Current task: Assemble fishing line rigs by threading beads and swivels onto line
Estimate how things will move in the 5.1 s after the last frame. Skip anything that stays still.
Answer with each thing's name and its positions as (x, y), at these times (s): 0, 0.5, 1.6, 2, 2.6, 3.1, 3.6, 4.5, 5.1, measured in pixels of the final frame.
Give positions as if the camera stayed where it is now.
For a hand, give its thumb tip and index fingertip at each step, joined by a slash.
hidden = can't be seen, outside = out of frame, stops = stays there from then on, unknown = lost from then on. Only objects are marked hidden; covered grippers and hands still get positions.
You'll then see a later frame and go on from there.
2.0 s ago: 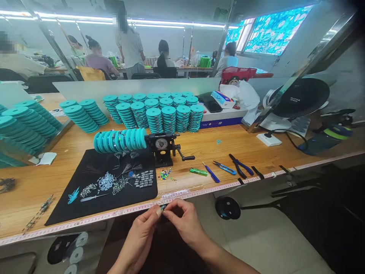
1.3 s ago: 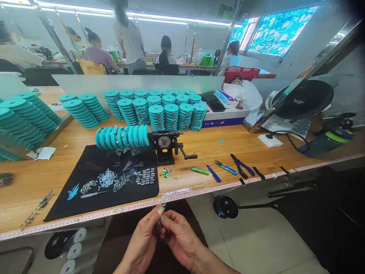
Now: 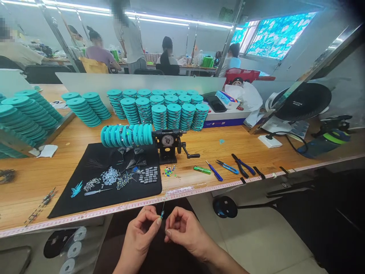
fishing line rig with small beads: (162, 215) (161, 226) (160, 255) (154, 270) hidden hidden (138, 249) (160, 244) (161, 259)
clear-handled threading needle: (93, 193) (93, 193) (93, 193) (93, 193) (93, 193) (111, 218) (135, 254) (156, 251) outside
left hand: (162, 218)/(160, 227) (162, 228)/(160, 241) (163, 259)/(154, 266) outside (113, 224)/(119, 226) (97, 193)/(102, 194) (130, 257)/(144, 241) (154, 254)/(160, 243) (158, 254)/(160, 256)
right hand: (165, 233)/(171, 228) (162, 223)/(162, 226) (160, 261)/(159, 255) (155, 272)/outside unknown

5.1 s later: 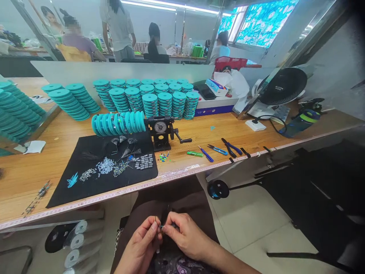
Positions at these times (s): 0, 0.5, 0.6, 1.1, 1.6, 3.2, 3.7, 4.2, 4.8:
fishing line rig with small beads: (161, 227) (156, 221) (155, 220) (149, 215) (141, 211) (150, 218) hidden hidden (160, 221)
clear-handled threading needle: (158, 244) (155, 233) (154, 230) (151, 220) (140, 218) (152, 239) hidden hidden (157, 248)
dark blue pliers: (230, 147) (230, 147) (230, 147) (234, 140) (166, 229) (161, 224) (221, 158) (234, 144) (234, 144)
right hand: (163, 227)/(169, 234) (179, 203)/(179, 199) (205, 170)/(204, 166) (228, 138)/(230, 140) (166, 233)/(165, 239) (160, 223)/(167, 230) (216, 160)/(218, 165) (199, 169)/(195, 166) (163, 217)/(168, 230)

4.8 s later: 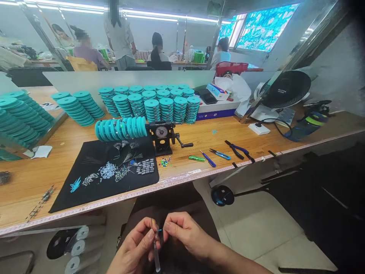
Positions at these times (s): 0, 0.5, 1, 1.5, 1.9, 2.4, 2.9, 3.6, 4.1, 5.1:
fishing line rig with small beads: (160, 229) (158, 226) (155, 222) (153, 219) (160, 224) (157, 218) (160, 217) (157, 225) (156, 226) (156, 233)
clear-handled threading needle: (157, 259) (158, 250) (159, 241) (160, 234) (164, 243) (158, 240) (160, 232) (153, 241) (151, 244) (152, 255)
light blue thread snips: (221, 155) (221, 155) (222, 151) (169, 226) (169, 225) (219, 150) stops
right hand: (163, 224)/(168, 239) (197, 185)/(193, 182) (219, 151)/(217, 151) (169, 223)/(171, 244) (167, 221)/(173, 242) (218, 152)/(216, 148) (164, 224)/(159, 211) (164, 224)/(163, 231) (162, 226)/(161, 231) (159, 234)/(163, 239)

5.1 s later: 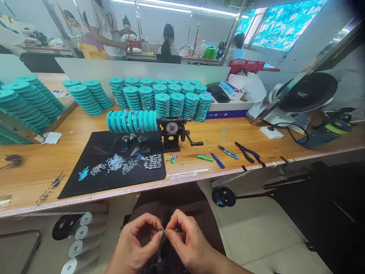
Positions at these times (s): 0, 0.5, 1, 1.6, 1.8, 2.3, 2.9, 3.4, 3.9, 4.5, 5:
fishing line rig with small beads: (164, 231) (161, 229) (160, 227) (157, 225) (158, 228) (161, 226) (161, 232) (162, 230) (175, 199) (163, 220) (160, 223)
clear-handled threading needle: (159, 253) (155, 251) (154, 250) (152, 250) (152, 252) (155, 250) (153, 255) (154, 253) (123, 211) (98, 177) (98, 177)
left hand: (163, 231)/(160, 234) (162, 229)/(158, 230) (156, 231)/(156, 235) (157, 224)/(156, 226) (157, 227)/(155, 227) (160, 228)/(160, 229) (161, 234)/(159, 235) (160, 232)/(158, 232) (140, 210)/(140, 210) (160, 219)/(162, 221) (159, 221)/(157, 227)
right hand: (167, 232)/(170, 238) (167, 232)/(164, 232) (164, 229)/(166, 231) (160, 229)/(161, 230) (163, 231)/(161, 230) (164, 229)/(164, 231) (165, 236)/(166, 235) (159, 237)/(163, 233) (173, 202)/(174, 206) (168, 222)/(166, 225) (163, 230)/(162, 223)

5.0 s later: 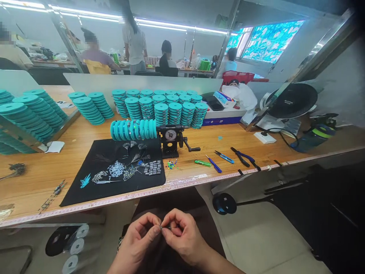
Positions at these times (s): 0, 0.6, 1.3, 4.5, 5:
left hand: (160, 224)/(159, 230) (165, 230)/(168, 225) (153, 230)/(155, 232) unknown
right hand: (164, 234)/(163, 227) (169, 228)/(163, 226) (171, 226)/(173, 232) unknown

